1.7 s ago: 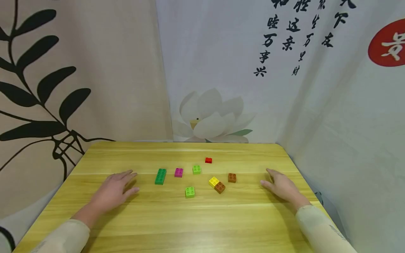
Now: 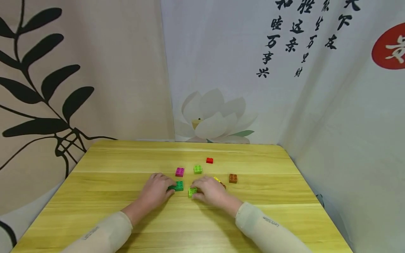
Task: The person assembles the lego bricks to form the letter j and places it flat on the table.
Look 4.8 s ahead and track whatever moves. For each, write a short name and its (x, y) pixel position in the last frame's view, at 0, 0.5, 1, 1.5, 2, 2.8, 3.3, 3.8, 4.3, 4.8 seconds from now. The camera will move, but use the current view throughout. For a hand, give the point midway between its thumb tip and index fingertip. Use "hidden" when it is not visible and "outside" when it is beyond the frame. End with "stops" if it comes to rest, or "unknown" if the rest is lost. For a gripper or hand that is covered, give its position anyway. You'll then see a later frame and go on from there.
long dark green brick: (177, 186) (189, 190) stops
magenta square brick: (180, 171) (180, 171) (180, 171) (180, 171) (180, 172) (179, 178) (182, 187) stops
lime green square brick: (192, 192) (202, 186) (196, 188) stops
left hand: (172, 189) (184, 193) (185, 194) (185, 194) (180, 176) (179, 179) (181, 187) stops
right hand: (188, 192) (197, 186) (191, 188) (190, 183) (191, 185) (191, 185) (191, 185) (191, 185) (191, 185) (198, 187)

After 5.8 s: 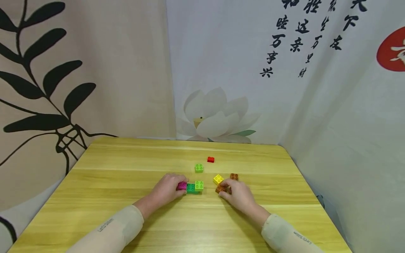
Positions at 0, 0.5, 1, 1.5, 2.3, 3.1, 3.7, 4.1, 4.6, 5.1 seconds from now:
brown square brick: (221, 189) (215, 185) (213, 182) (204, 180) (200, 182) (199, 184) stops
lime green square brick: (199, 168) (199, 168) (199, 168) (199, 168) (199, 168) (199, 168) (199, 168) (199, 168) (202, 172) (201, 177)
right hand: (216, 190) (211, 186) (210, 181) (200, 177) (196, 180) (194, 179) (193, 181) (202, 167) (197, 173) (197, 176)

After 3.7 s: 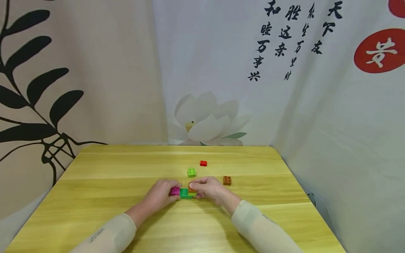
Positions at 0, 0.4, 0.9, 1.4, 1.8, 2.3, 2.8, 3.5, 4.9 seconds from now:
lime green square brick: (192, 172) (192, 172) (195, 175) (194, 180) (192, 184) stops
yellow square brick: (211, 182) (211, 182) (211, 182) (211, 182) (211, 182) (211, 182) (211, 182) (211, 182) (193, 179)
right hand: (186, 184) (195, 170) (190, 176) (190, 179) (187, 180) (186, 181) (185, 182) (209, 175) (190, 170)

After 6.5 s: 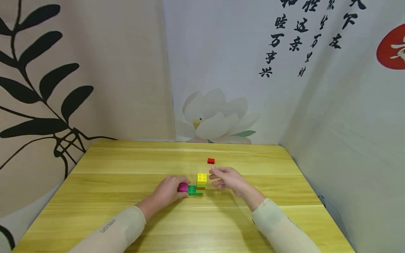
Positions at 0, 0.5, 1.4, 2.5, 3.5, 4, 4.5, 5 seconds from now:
brown square brick: (201, 188) (201, 188) (201, 188) (201, 188) (200, 188) (200, 180) (201, 184) (202, 186)
lime green square brick: (201, 186) (201, 186) (201, 186) (201, 186) (201, 185) (201, 175) (201, 179) (202, 181)
yellow square brick: (202, 179) (202, 179) (202, 179) (202, 179) (201, 181) (201, 170) (202, 175) (202, 177)
brown square brick: (235, 179) (234, 179) (203, 175) (202, 176) (201, 175) (202, 164) (201, 170) (202, 172)
right hand: (207, 170) (231, 180) (198, 174) (196, 173) (199, 176) (200, 163) (199, 168) (200, 168)

